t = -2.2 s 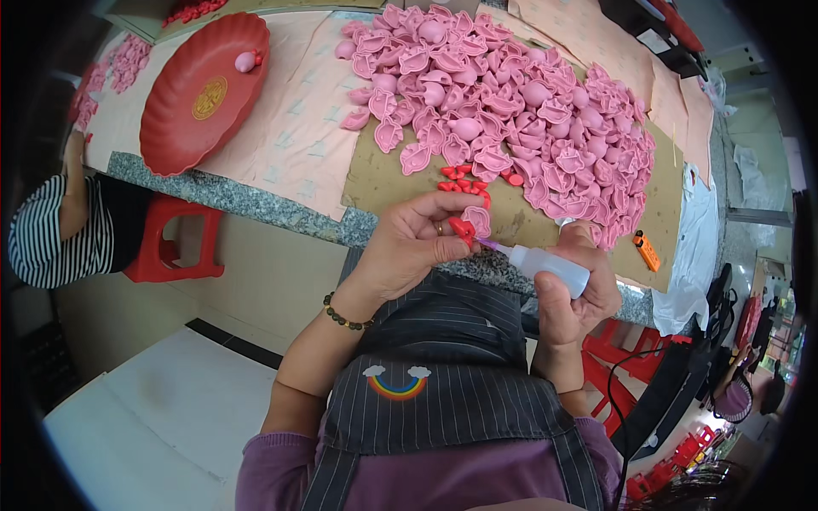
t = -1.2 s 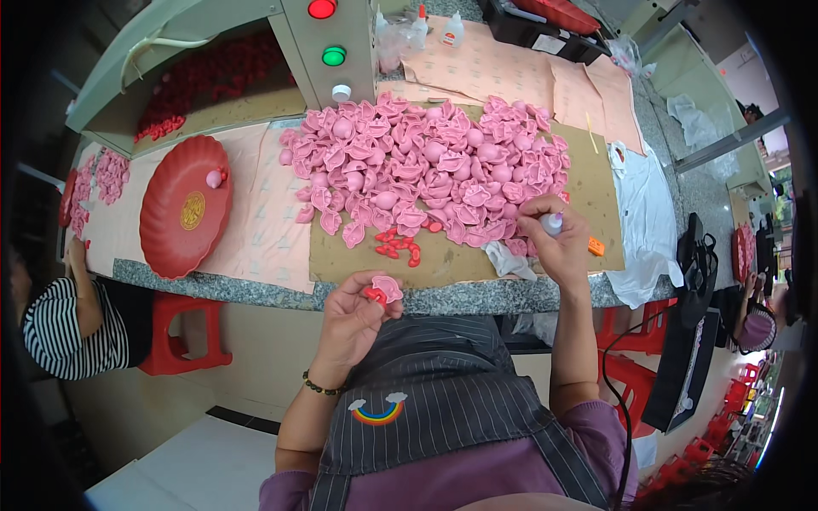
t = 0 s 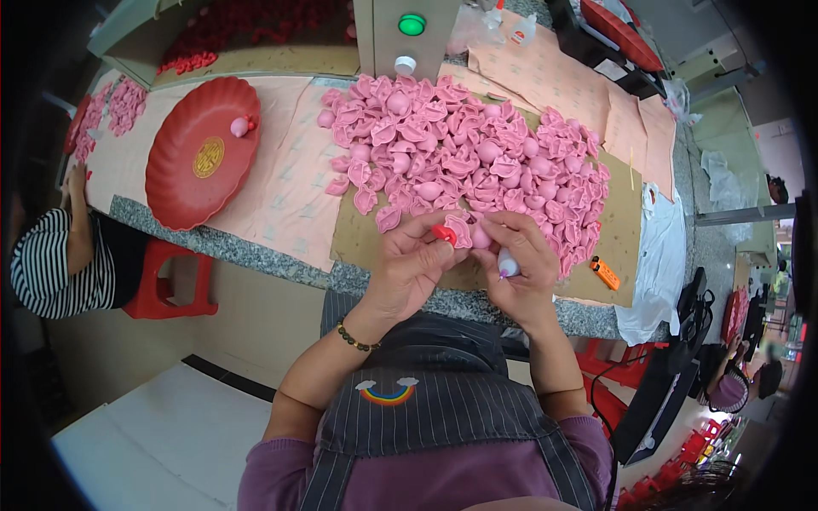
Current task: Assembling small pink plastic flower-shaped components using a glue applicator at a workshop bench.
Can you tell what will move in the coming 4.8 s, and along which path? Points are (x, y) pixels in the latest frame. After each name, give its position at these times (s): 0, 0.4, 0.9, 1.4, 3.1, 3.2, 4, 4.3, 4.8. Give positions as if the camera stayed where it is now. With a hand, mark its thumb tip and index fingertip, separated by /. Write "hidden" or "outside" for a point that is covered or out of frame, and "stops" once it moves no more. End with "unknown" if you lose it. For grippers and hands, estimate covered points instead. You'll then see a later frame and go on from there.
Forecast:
glue bottle with purple nozzle: (507, 263) (527, 263) (512, 272) (508, 276) (499, 273) (499, 273) (503, 266) (499, 262) (497, 270)
pink shell with red feet: (454, 233) (457, 241) (461, 246) (461, 248) (467, 256) (467, 256) (473, 258) (467, 253) (462, 258)
rounded pink half shell: (482, 235) (490, 238) (477, 243) (473, 246) (475, 260) stops
left hand: (437, 243)/(448, 210) (444, 251)/(459, 218) (448, 255)/(459, 222) (450, 259)/(458, 227) (458, 257)/(461, 241) (458, 257)/(461, 241) (466, 268)/(463, 235) (462, 264)/(461, 243) (460, 266)/(459, 244)
right hand: (483, 248)/(487, 223) (491, 254)/(501, 227) (479, 259)/(488, 234) (477, 262)/(483, 239) (456, 275)/(473, 236) (456, 274)/(473, 236) (468, 275)/(470, 236) (463, 276)/(468, 237) (454, 281)/(468, 237)

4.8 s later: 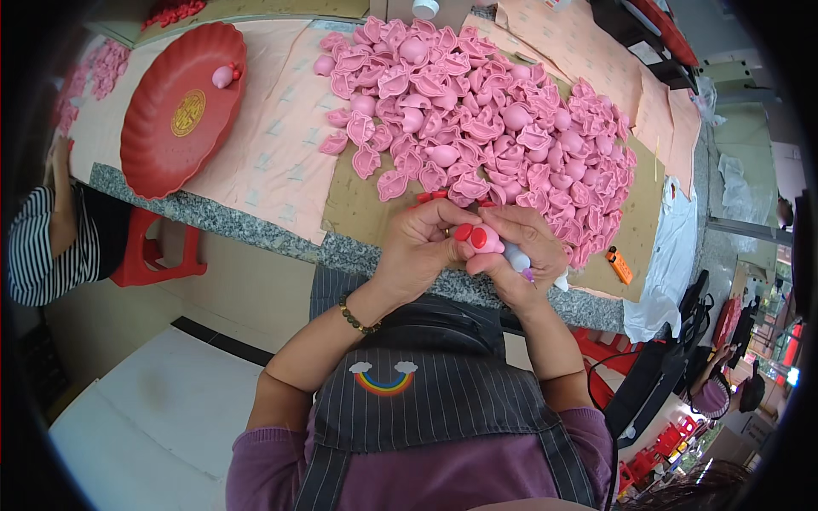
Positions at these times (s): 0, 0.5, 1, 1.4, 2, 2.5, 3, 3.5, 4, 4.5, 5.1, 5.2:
glue bottle with purple nozzle: (516, 258) (520, 252) (509, 262) (502, 264) (516, 256) (503, 267) (505, 257) (483, 266) (517, 261) (484, 296) (502, 266) (501, 265)
pink shell with red feet: (477, 239) (474, 228) (469, 239) (466, 236) (472, 244) (460, 250) (179, 139) (186, 110) stops
rounded pink half shell: (488, 241) (482, 231) (476, 242) (474, 239) (485, 246) (471, 253) (186, 144) (184, 113) stops
hollow pink half shell: (392, 184) (392, 184) (392, 184) (392, 184) (392, 184) (392, 184) (392, 184) (394, 184) (409, 242) (440, 247) (449, 246) (449, 244)
small red feet piece: hidden hidden hidden hidden hidden (461, 234) (461, 234) (461, 234) (477, 242) (453, 244) (463, 245) (462, 245)
left hand: (472, 247)/(473, 221) (459, 224)/(474, 213) (455, 243)/(471, 221) (455, 237)/(470, 220) (476, 256)/(474, 223) (460, 265)/(459, 239) (172, 129)/(165, 110) (388, 189)/(389, 172) (407, 241)/(423, 225) (441, 248)/(447, 239) (446, 255)/(452, 231) (446, 254)/(452, 231)
right hand: (466, 266)/(485, 216) (473, 251)/(495, 215) (452, 264)/(481, 218) (451, 257)/(479, 221) (478, 273)/(484, 230) (461, 268)/(471, 239) (475, 234)/(480, 222) (474, 253)/(480, 237) (478, 254)/(485, 235) (468, 257)/(468, 246) (468, 255)/(467, 232) (467, 256)/(465, 234)

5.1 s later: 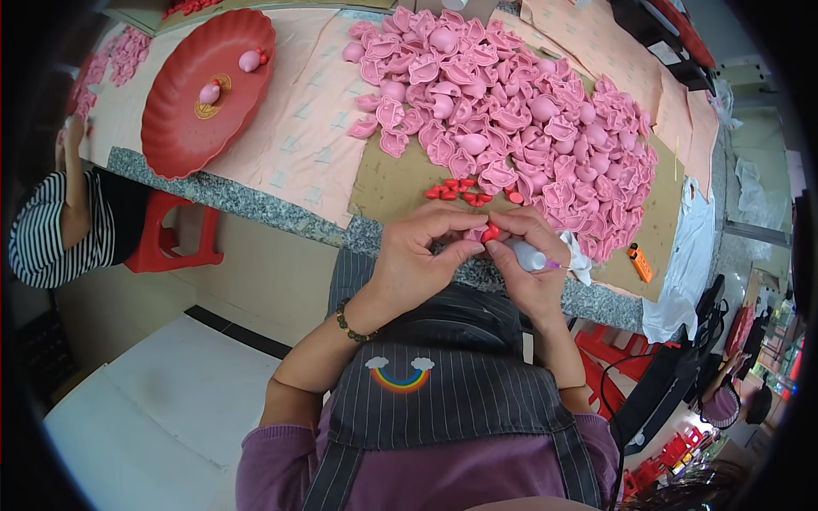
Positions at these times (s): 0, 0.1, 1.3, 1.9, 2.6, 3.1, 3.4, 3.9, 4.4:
glue bottle with purple nozzle: (528, 255) (527, 255) (534, 260) (535, 274) (541, 260) (531, 265) (536, 254) (557, 232) (571, 263)
hollow pink half shell: (476, 234) (476, 232) (491, 234) (499, 247) (501, 231) (495, 234) (486, 227) stops
small red feet piece: (491, 233) (490, 233) (473, 235) (482, 245) (484, 227) (478, 228) (469, 218) stops
left hand: (472, 244)/(479, 219) (473, 243)/(479, 219) (470, 247)/(484, 220) (480, 263)/(490, 232) (484, 242)/(492, 195) (477, 244)/(488, 213) (472, 234)/(483, 203) stops
right hand: (494, 244)/(494, 221) (493, 245)/(492, 222) (497, 243)/(500, 224) (502, 252)/(509, 238) (503, 240)/(504, 221) (498, 240)/(503, 218) (502, 248)/(507, 215) (546, 250)/(550, 223) (544, 274)/(574, 246)

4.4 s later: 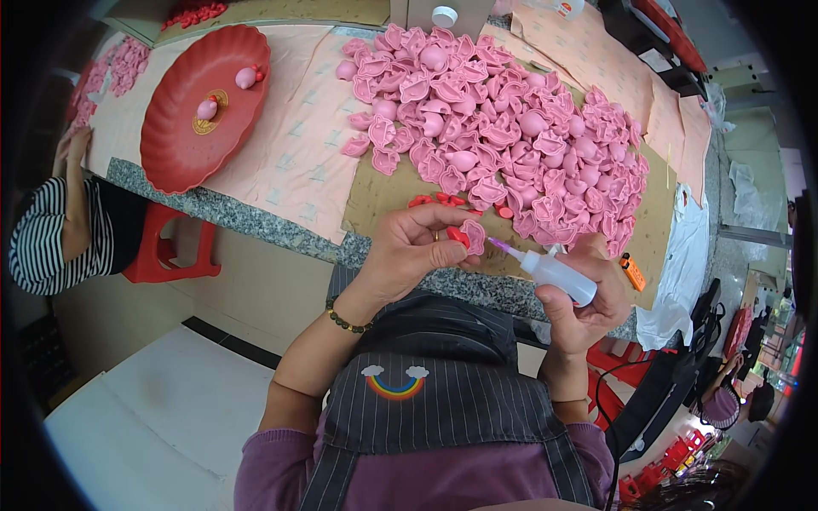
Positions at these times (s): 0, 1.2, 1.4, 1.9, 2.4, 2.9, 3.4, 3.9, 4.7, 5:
glue bottle with purple nozzle: (559, 276) (541, 277) (538, 275) (542, 274) stops
hollow pink half shell: (473, 238) (474, 238) (473, 238) (475, 238) (473, 238) (474, 239) (473, 237) (473, 234) (466, 221) (464, 218)
left hand: (459, 249)/(474, 217) (459, 250)/(474, 218) (459, 249)/(474, 218) (462, 248)/(476, 218) (461, 249)/(475, 219) (461, 250)/(476, 218) (461, 249)/(476, 216) (460, 249)/(473, 213) (462, 243)/(467, 198) (461, 240)/(466, 196)
right hand: (532, 287)/(561, 260) (515, 281)/(544, 261) (516, 281)/(541, 264) (521, 278)/(546, 261) (522, 280)/(546, 262) (521, 277)/(547, 260) (525, 275)/(548, 258) stops

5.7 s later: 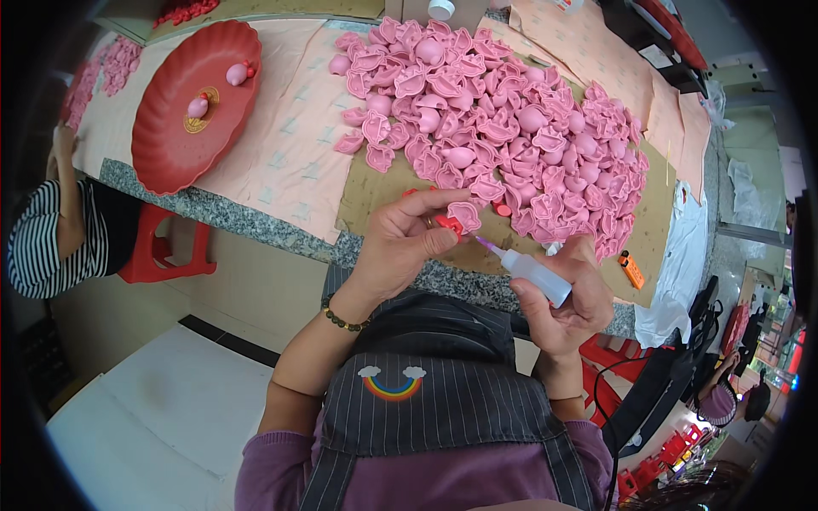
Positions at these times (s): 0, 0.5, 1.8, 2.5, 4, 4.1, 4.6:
glue bottle with purple nozzle: (537, 277) (544, 275) (544, 280) (550, 278) (539, 277) (541, 277) (611, 272)
left hand: (454, 236)/(463, 192) (454, 234)/(465, 191) (450, 231)/(462, 196) (452, 233)/(468, 199) (446, 238)/(469, 202) (450, 238)/(470, 201) (456, 255)/(467, 202)
right hand: (514, 278)/(542, 263) (521, 276)/(546, 260) (522, 283)/(544, 267) (529, 281)/(549, 263) (517, 280)/(541, 263) (519, 281)/(543, 263) (579, 255)/(601, 248)

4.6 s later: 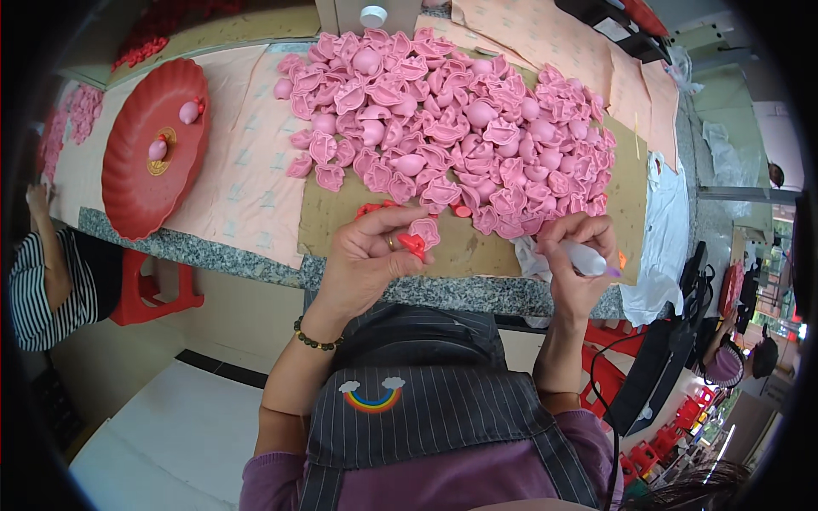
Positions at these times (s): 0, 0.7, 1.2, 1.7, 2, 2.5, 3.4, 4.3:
glue bottle with purple nozzle: (584, 258) (625, 188) (615, 189) (515, 269) (505, 272) (504, 256) (507, 270) (506, 284)
hollow pink half shell: (424, 231) (419, 230) (420, 229) (443, 233) (442, 231) (451, 233) (433, 241) (450, 247)
small red feet piece: (413, 245) (404, 239) (404, 237) (428, 240) (427, 235) (436, 234) (420, 245) (439, 250)
rounded pink half shell: hidden hidden hidden (468, 234) (466, 239) (459, 270) (462, 254) (466, 254)
left hand: (417, 264)/(422, 209) (407, 258)/(414, 208) (413, 255)/(419, 207) (434, 254)/(439, 207) (429, 249)/(437, 206) (438, 249)/(446, 209) (420, 260)/(426, 219) (435, 262)/(446, 225)
right hand: (548, 245)/(570, 235) (600, 170)/(605, 155) (580, 168)/(584, 160) (480, 245)/(488, 225) (466, 258)/(471, 234) (474, 241)/(477, 231) (465, 262)/(470, 244) (469, 272)/(480, 247)

